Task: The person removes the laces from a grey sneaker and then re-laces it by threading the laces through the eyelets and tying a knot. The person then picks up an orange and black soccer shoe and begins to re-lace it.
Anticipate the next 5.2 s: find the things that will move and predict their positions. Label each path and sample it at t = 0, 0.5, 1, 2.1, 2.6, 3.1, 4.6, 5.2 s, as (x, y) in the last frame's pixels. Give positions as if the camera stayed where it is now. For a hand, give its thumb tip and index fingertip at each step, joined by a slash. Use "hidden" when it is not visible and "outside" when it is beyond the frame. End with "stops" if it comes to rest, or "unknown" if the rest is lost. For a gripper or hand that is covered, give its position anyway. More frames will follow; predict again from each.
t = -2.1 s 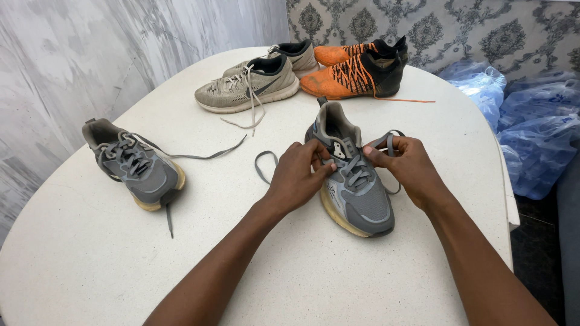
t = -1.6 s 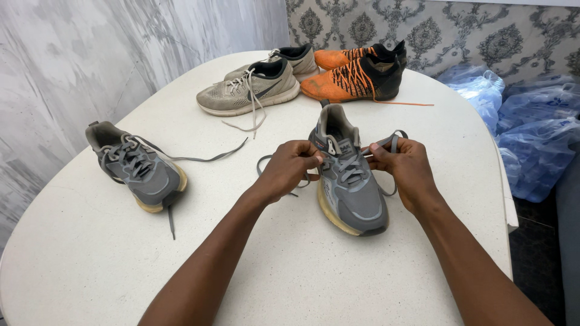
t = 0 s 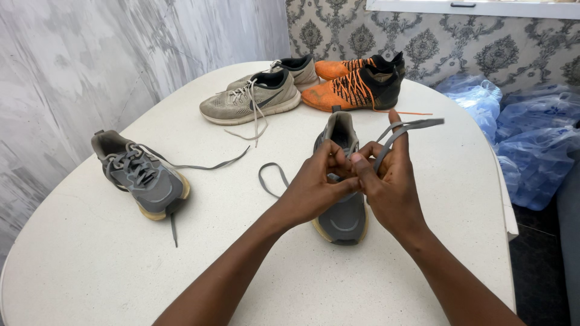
grey shoelace: (379, 154) (378, 156) (348, 153) (322, 146) (345, 179) (337, 175) (341, 174) (343, 172)
left hand: (360, 179)/(346, 165) (357, 179)/(354, 154) (280, 122)/(278, 119) (216, 105)/(216, 105) (351, 163)/(352, 148) (335, 157)/(330, 147) (334, 176)/(328, 160) (337, 175)/(332, 162)
right hand: (357, 157)/(393, 113) (371, 154)/(407, 110) (403, 140)/(403, 120) (408, 152)/(411, 145) (354, 171)/(347, 148) (347, 179)/(341, 148) (355, 159)/(356, 156) (351, 163)/(350, 154)

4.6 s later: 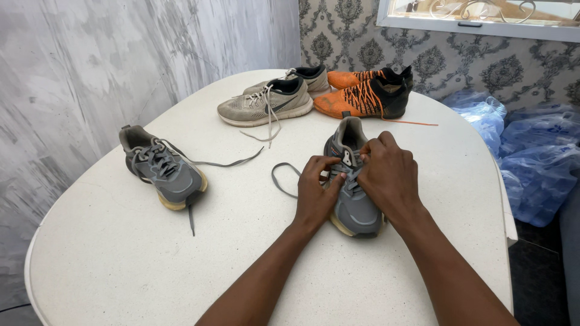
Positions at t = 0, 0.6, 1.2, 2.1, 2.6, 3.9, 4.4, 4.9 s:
grey shoelace: (351, 174) (352, 172) (355, 171) (349, 167) (331, 163) (343, 168) (324, 163) (325, 169)
left hand: (344, 175)/(339, 161) (347, 174)/(343, 163) (349, 171)/(345, 162) (334, 161)/(334, 162) (292, 152)/(295, 157) (335, 161)/(332, 163) (270, 144)/(280, 152) (280, 148)/(269, 135)
right hand: (364, 160)/(365, 158) (360, 165)/(359, 156) (363, 166)/(365, 161) (355, 162)/(354, 156) (366, 157)/(360, 165) (375, 157)/(357, 149) (370, 160)/(360, 163) (370, 161)/(357, 162)

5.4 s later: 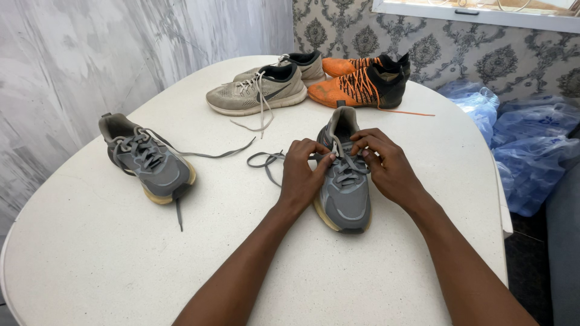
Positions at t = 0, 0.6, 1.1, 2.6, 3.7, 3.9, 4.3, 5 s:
grey shoelace: (337, 163) (321, 155) (331, 161) stops
left hand: (335, 157)/(329, 156) (285, 143)/(285, 150) (318, 150)/(317, 139) (327, 151)/(328, 148) (313, 157)/(320, 156) (310, 155)/(318, 155) (314, 148)/(314, 147) (323, 149)/(320, 147)
right hand: (363, 153)/(354, 155) (364, 153)/(355, 156) (349, 162)/(349, 149) (341, 155)/(341, 149) (333, 155)/(330, 151) (330, 156)/(330, 152) (332, 153)/(334, 152) (343, 146)/(338, 147)

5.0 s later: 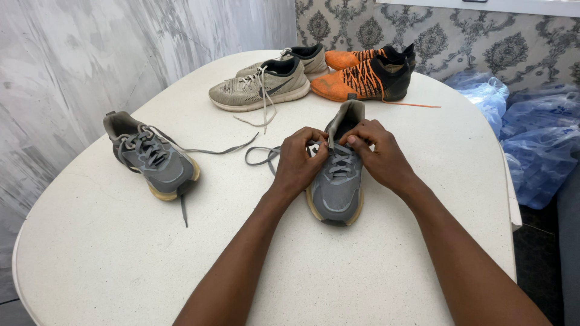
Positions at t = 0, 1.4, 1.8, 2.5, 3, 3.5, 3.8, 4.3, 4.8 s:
grey shoelace: (333, 157) (318, 150) (336, 163) (337, 165) (330, 160) (326, 158) (313, 148) (313, 144) (286, 148)
left hand: (327, 143)/(324, 142) (284, 135)/(283, 128) (329, 157)/(326, 156) (334, 161)/(327, 161) (326, 151)/(327, 153) (325, 149)/(314, 163) (306, 118)/(301, 138) (308, 108)/(313, 122) (217, 73)/(259, 77)
right hand: (347, 140)/(342, 141) (349, 154)/(349, 148) (352, 157)/(350, 152) (348, 166)/(345, 158) (351, 168)/(339, 163) (358, 166)/(343, 165) (359, 157)/(349, 141) (319, 159)/(316, 144) (320, 186)/(309, 186)

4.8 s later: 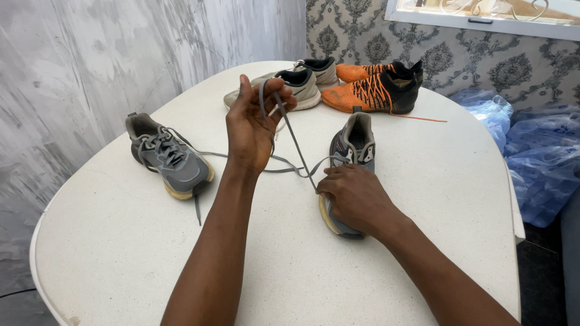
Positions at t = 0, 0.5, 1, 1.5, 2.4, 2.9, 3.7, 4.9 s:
grey sneaker with yellowish sole: (349, 172) (349, 172) (349, 172) (349, 172) (360, 192) (358, 193) (353, 192) (348, 192)
grey shoelace: (301, 154) (317, 151) (319, 159) (319, 160) (357, 178) (356, 179) (353, 182) (351, 187)
left hand: (240, 80)/(279, 85) (307, 111)/(339, 106) (312, 113)/(326, 103) (333, 121)/(338, 118) (355, 167)/(350, 164) (350, 169)/(348, 170) stops
right hand: (330, 192)/(320, 192) (332, 171)/(328, 151) (318, 193)/(324, 193) (360, 150)/(358, 142) (363, 160)/(356, 148) (369, 159)/(358, 154) (361, 161)/(361, 162) (271, 303)/(241, 270)

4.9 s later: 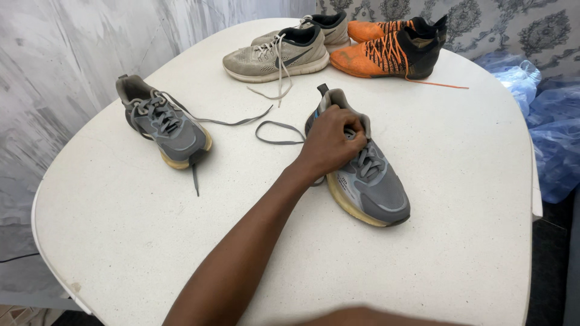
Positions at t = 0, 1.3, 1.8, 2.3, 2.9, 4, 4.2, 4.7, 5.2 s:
grey sneaker with yellowish sole: (361, 163) (366, 163) (367, 163) (367, 163) (356, 163) (376, 160) (377, 161) (377, 161) (369, 162)
grey shoelace: (362, 158) (368, 152) (369, 151) (372, 149) (368, 142) (384, 134) (382, 141) (380, 138) (373, 141)
left hand: (361, 136)/(357, 137) (368, 134)/(365, 132) (368, 132)/(365, 130) (368, 132)/(363, 132) (374, 127)/(358, 134) (373, 140)/(354, 143) (368, 139)/(365, 127) (362, 142)/(362, 139) (354, 145)/(358, 140)
right hand: (273, 279)/(241, 243) (379, 130)/(377, 129) (379, 133)/(377, 128) (387, 125)/(383, 129) (408, 115)/(398, 122) (509, 97)/(497, 97) (474, 96)/(480, 88) (426, 107)/(411, 121) (427, 111)/(421, 107)

